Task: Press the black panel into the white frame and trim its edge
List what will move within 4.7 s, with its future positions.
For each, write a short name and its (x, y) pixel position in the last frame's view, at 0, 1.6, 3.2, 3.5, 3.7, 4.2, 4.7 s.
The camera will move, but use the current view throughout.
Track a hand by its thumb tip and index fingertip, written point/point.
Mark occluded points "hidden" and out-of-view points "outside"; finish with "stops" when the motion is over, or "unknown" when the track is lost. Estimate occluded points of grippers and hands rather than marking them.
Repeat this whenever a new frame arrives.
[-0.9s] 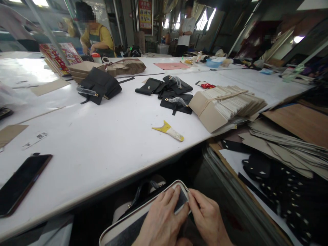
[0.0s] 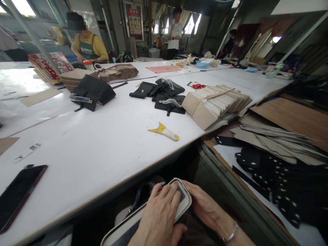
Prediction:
black bag with white-framed panel: (148, 217) (143, 233) (153, 220) (153, 217) (153, 216) (155, 220) (151, 225)
left hand: (189, 231)/(184, 195) outside/(104, 244) (161, 195)/(169, 196) (162, 194)/(170, 193) (162, 197)/(171, 192) (165, 198)/(173, 192) (168, 205)/(171, 195)
right hand: (183, 185)/(175, 181) (172, 199)/(171, 198) unknown

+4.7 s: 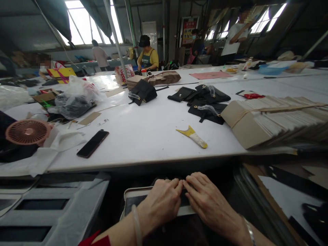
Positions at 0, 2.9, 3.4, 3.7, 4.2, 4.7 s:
black bag with white-framed panel: (159, 201) (144, 211) (134, 205) (138, 209) (153, 202) (159, 201)
right hand: (188, 193)/(180, 185) (128, 188)/(141, 200) (122, 189)/(125, 204) (125, 194)/(125, 196) (141, 188)/(137, 187) (172, 186)/(167, 186)

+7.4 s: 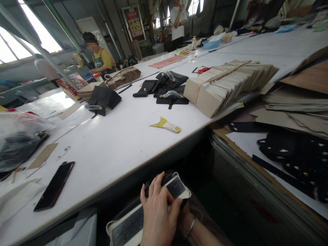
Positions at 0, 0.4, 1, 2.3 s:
black bag with white-framed panel: (146, 214) (147, 211) (143, 215) (154, 207)
left hand: (173, 199)/(173, 204) (175, 198)/(173, 201) (169, 202)/(170, 202) outside

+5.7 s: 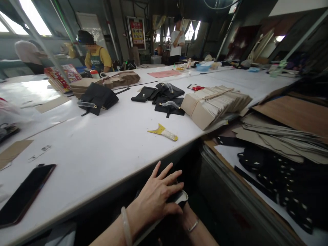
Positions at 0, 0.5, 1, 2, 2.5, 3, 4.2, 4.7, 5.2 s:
black bag with white-framed panel: (154, 215) (156, 211) (159, 206) (180, 196) (152, 212) (156, 208) (161, 200) (160, 202) (157, 204)
yellow forked tool with taped handle: (164, 132) (164, 132) (164, 132) hidden hidden (201, 193) hidden hidden hidden
left hand: (184, 218)/(187, 186) (176, 211)/(186, 186) (179, 214)/(189, 186) (177, 194)/(185, 186) (184, 212)/(186, 194) (183, 191)/(180, 185) (183, 189)/(192, 194) (183, 191)/(188, 196) (182, 191)/(188, 197)

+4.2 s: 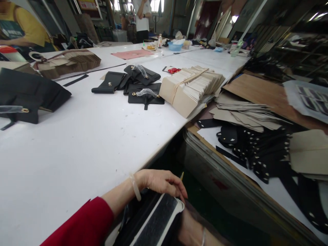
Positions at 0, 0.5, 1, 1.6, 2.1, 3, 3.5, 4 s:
black bag with white-framed panel: (155, 224) (153, 224) (150, 229) (153, 224) (153, 222) (153, 221) (152, 221) (148, 229)
yellow forked tool with taped handle: hidden hidden hidden (197, 220) (195, 221) (194, 220) (190, 221) (179, 220)
left hand: (178, 198)/(188, 200) (178, 200)/(184, 203) (177, 201)/(184, 204) (178, 200)/(184, 197) (179, 202)/(188, 190) (178, 199)/(186, 194) (177, 197)/(184, 193) (176, 200)/(183, 190)

